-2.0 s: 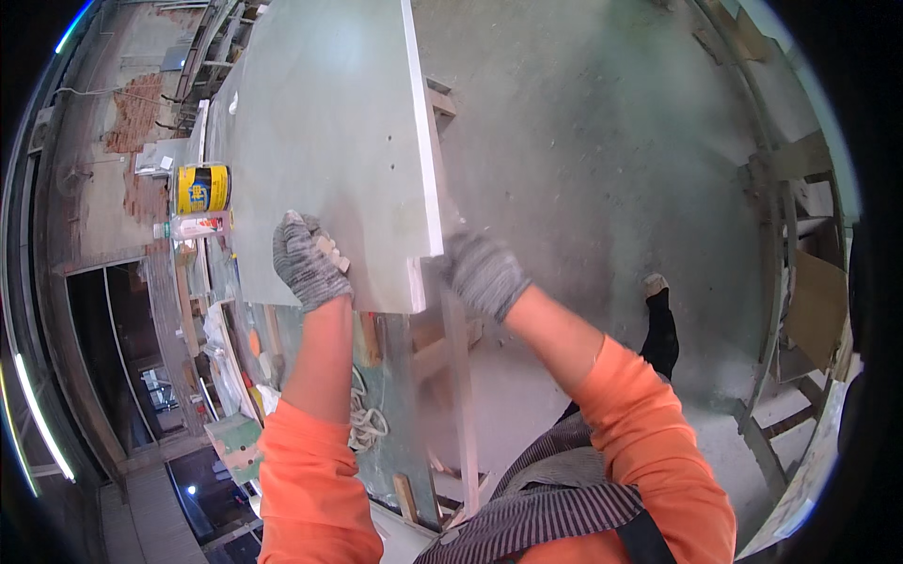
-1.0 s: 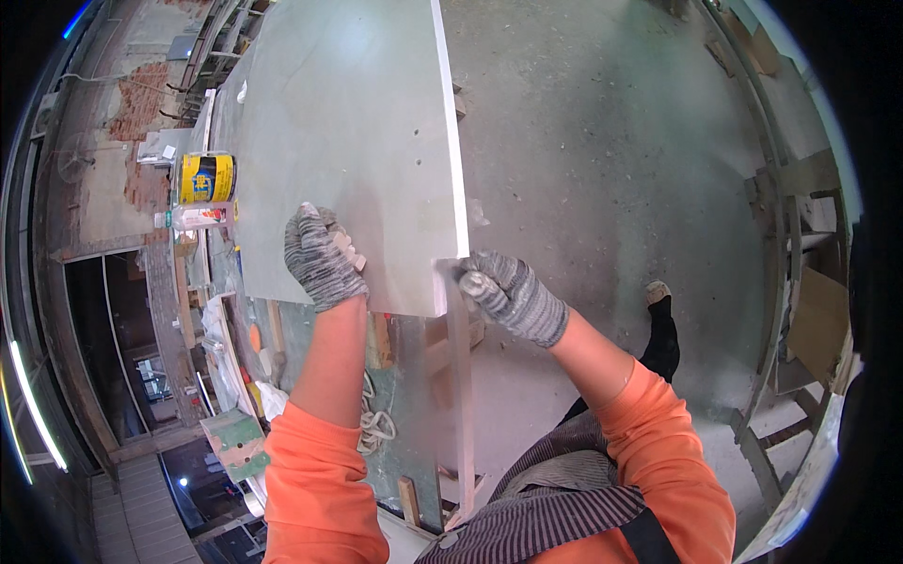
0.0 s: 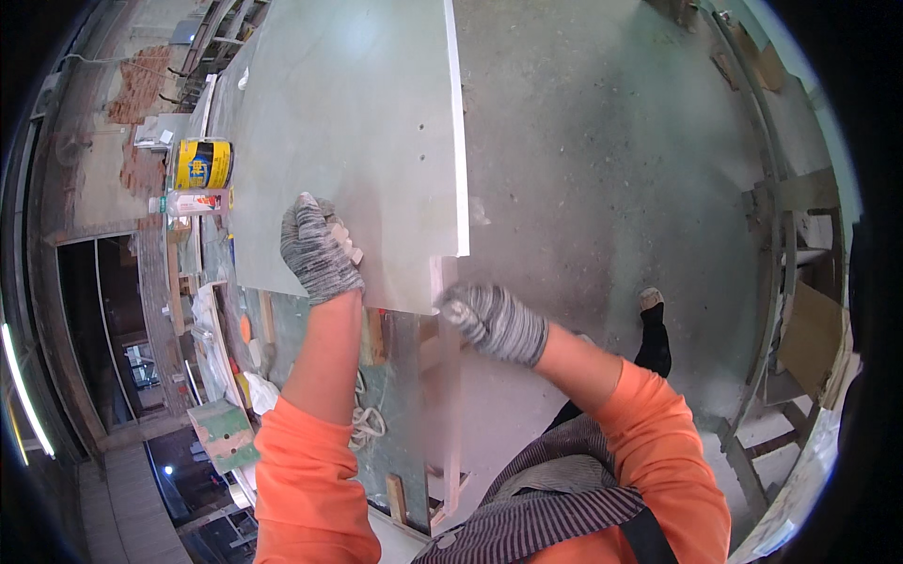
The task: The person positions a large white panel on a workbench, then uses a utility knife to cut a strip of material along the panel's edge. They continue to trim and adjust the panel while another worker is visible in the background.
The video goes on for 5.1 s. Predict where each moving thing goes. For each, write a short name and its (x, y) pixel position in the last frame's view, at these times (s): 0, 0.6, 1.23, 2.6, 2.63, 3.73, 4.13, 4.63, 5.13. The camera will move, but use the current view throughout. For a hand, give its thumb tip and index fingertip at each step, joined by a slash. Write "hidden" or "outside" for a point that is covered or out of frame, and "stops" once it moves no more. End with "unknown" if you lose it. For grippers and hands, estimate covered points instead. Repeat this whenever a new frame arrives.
black utility knife blade: (442, 299) (476, 259) (494, 254) (501, 245) (499, 245) (512, 249) (519, 233) (505, 251) (518, 233)
left hand: (303, 194)/(320, 212) (311, 190)/(328, 205) (330, 187)/(344, 200) (339, 182)/(353, 198) stops
right hand: (445, 306)/(440, 306) (468, 269)/(483, 265) (468, 239)/(462, 221) (486, 240)/(483, 226) (485, 240)/(484, 229) (505, 257)/(507, 257) (506, 233)/(499, 233) (510, 257)/(520, 268) (496, 233)/(488, 225)

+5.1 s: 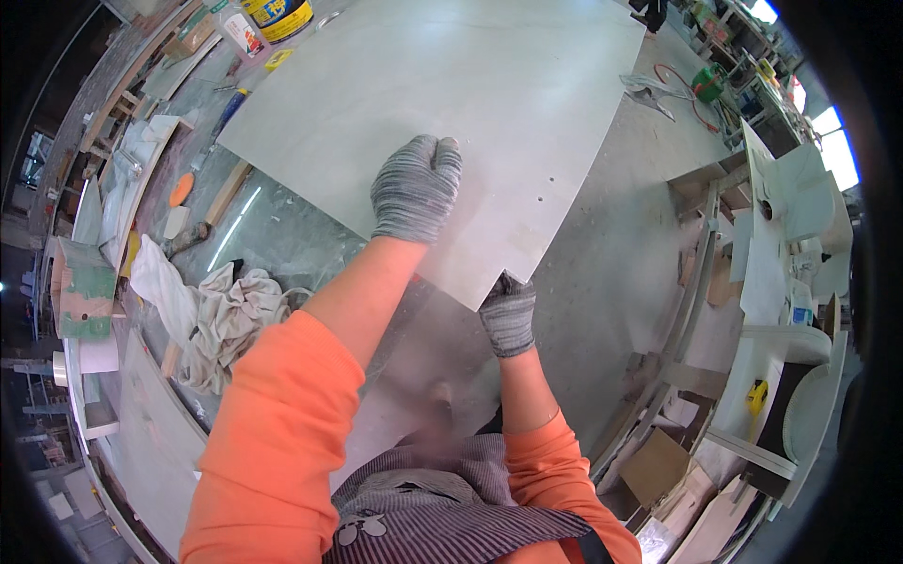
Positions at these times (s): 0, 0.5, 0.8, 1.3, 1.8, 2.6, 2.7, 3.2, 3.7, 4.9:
black utility knife blade: (505, 282) (506, 279) (505, 280) (506, 283) (504, 283) (497, 303) (500, 281) stops
right hand: (489, 271)/(486, 260) (491, 266)/(489, 249) (494, 273)/(493, 266) (493, 264)/(493, 252) (491, 286)/(497, 296) (487, 296)/(487, 297) (490, 291)/(489, 295) (487, 282)/(487, 271) (484, 267)/(483, 258) (484, 263)/(486, 247)

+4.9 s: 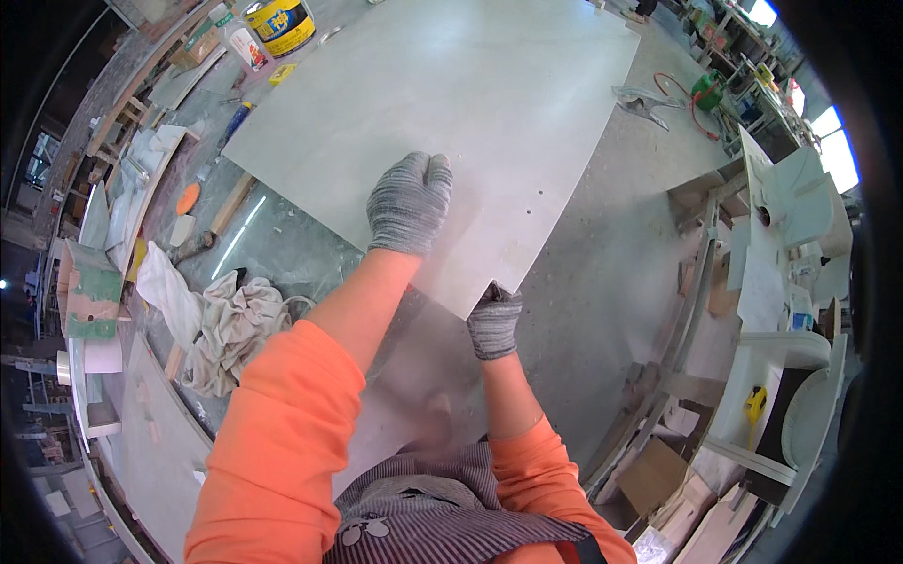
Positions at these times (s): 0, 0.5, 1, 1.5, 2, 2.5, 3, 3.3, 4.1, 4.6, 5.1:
black utility knife blade: (495, 290) (490, 287) (527, 343) (548, 400) (564, 416) (630, 390) (656, 378) (669, 374) (694, 323) (714, 276) (722, 193)
small beige block: hidden hidden hidden hidden (553, 413) (625, 383) (651, 373) (663, 372) (688, 322) (707, 275) (717, 191)
left hand: (441, 159)/(427, 179) (439, 155)/(425, 175) (440, 158)/(426, 177) (473, 197)/(468, 217) (549, 353)/(550, 327) (457, 256)/(467, 268) (444, 201)/(415, 173) (513, 262)/(488, 214) (441, 194)/(388, 172) unknown
right hand: (479, 274)/(481, 259) (473, 274)/(477, 265) (495, 324)/(501, 337) (520, 397)/(522, 387) (565, 376)/(539, 382) (644, 342)/(614, 357) (676, 334)/(650, 346) (685, 334)/(662, 345) (701, 289)/(685, 301) (718, 251)/(704, 257) (720, 175)/(711, 178)

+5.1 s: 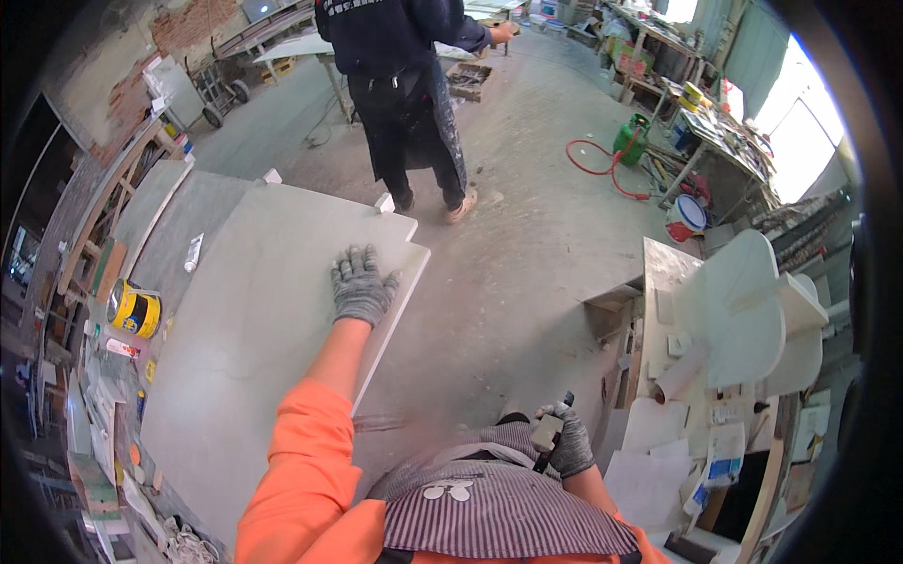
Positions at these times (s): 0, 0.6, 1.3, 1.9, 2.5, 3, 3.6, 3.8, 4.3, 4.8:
black utility knife blade: (555, 431) (532, 289) (534, 260) (541, 258) (535, 239) (522, 228) (474, 154) (449, 153) (403, 144) (395, 137)
small beige block: (546, 431) (522, 293) (526, 267) (533, 263) (530, 244) (519, 236) (475, 162) (455, 162) (414, 152) (406, 142)
left hand: (393, 276)/(365, 246) (495, 304)/(477, 287) (462, 286)/(439, 267) (462, 275)/(446, 266) (395, 218)/(379, 229) (308, 228)/(275, 226) (278, 218)/(249, 219) (305, 228)/(275, 224) (328, 240)/(305, 234) (297, 224)/(276, 223)
right hand: (559, 404)/(542, 413) (516, 271)/(507, 281) (515, 245)/(511, 258) (524, 245)/(519, 257) (520, 226)/(517, 239) (511, 218)/(508, 232) (465, 148)/(464, 162) (442, 153)/(443, 164) (399, 146)/(402, 156) (390, 139)/(395, 146)

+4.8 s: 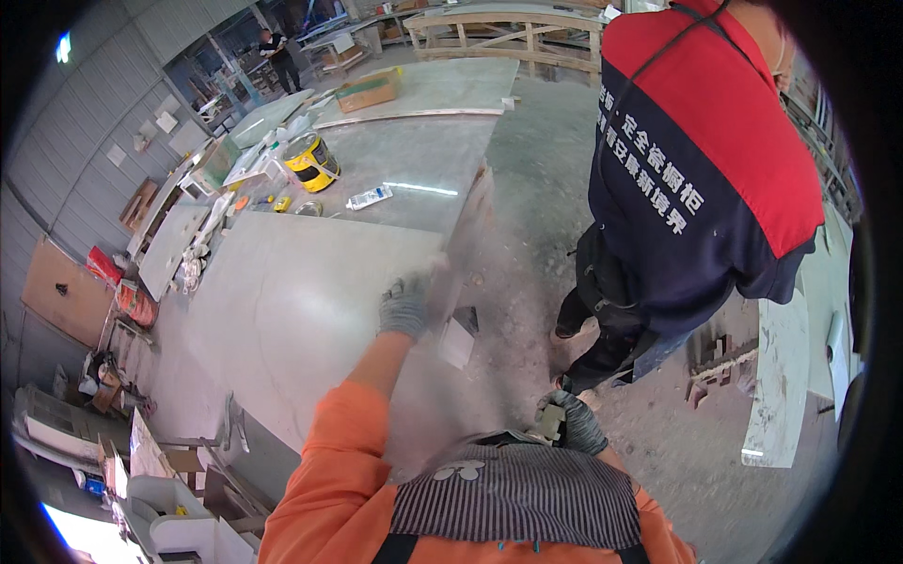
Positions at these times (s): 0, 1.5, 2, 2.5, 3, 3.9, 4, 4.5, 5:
black utility knife blade: (560, 402) (429, 348) (466, 308) (532, 366) (587, 366) (605, 353) (605, 337) (584, 253) (564, 231)
small beige block: (550, 420) (333, 368) (333, 367) (451, 392) (575, 405) (593, 384) (593, 365) (583, 280) (570, 256)
left hand: (424, 306)/(420, 279) (325, 344)/(337, 356) (326, 343)/(337, 356) (376, 335)/(382, 340) (465, 326)/(456, 320) (392, 312)/(379, 293) (413, 277)/(401, 257) (445, 272)/(436, 264) (404, 244)/(392, 246)
right hand: (556, 395)/(543, 405) (455, 339)/(440, 329) (476, 326)/(464, 308) (521, 383)/(523, 387) (573, 383)/(568, 390) (596, 370)/(592, 378) (595, 351)/(593, 359) (580, 264)/(578, 275) (564, 242)/(563, 249)

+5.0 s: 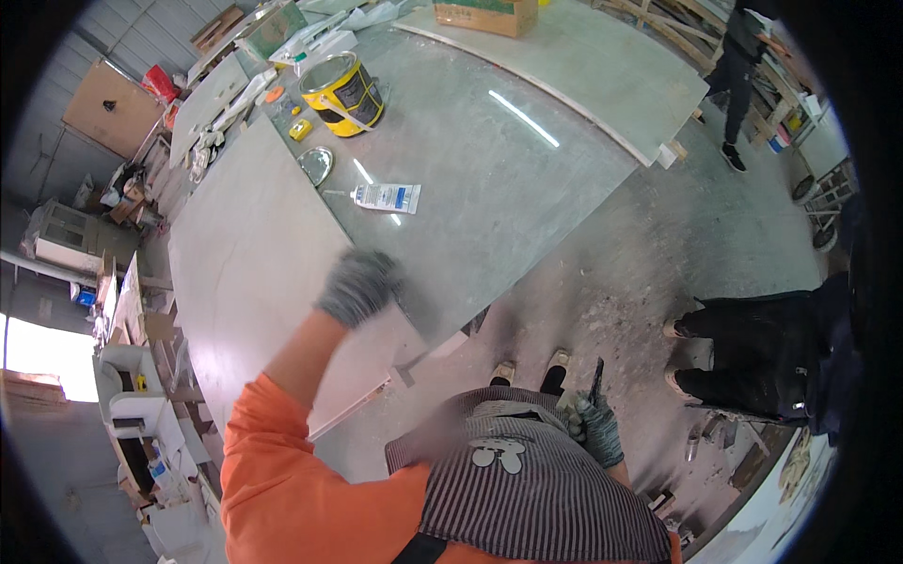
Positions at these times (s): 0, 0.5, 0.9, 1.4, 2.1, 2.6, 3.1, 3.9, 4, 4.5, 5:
black utility knife blade: (595, 384) (599, 358) (610, 350) (626, 319) (647, 301) (680, 324) (709, 347) (686, 320) (683, 309) (664, 302) (639, 285)
small beige block: (573, 419) (586, 397) (598, 384) (611, 350) (633, 331) (662, 341) (689, 350) (668, 319) (663, 308) (618, 293) hidden
left hand: (395, 284)/(384, 273) (439, 384)/(435, 367) (396, 222)/(359, 219) (433, 274)/(383, 270) (547, 339)/(540, 322) (482, 222)/(449, 196) (579, 200)/(573, 164) (642, 305)/(641, 292) (641, 320)/(650, 300) (641, 317)/(639, 300) (683, 314)/(669, 317)
right hand: (582, 400)/(576, 400) (590, 377)/(585, 377) (602, 365)/(595, 364) (617, 338)/(613, 343) (640, 317)/(634, 320) (667, 329)/(659, 313) (697, 346)/(685, 347) (676, 323)/(671, 316) (672, 315)/(666, 304) (656, 314)/(640, 314) (633, 320)/(629, 307)

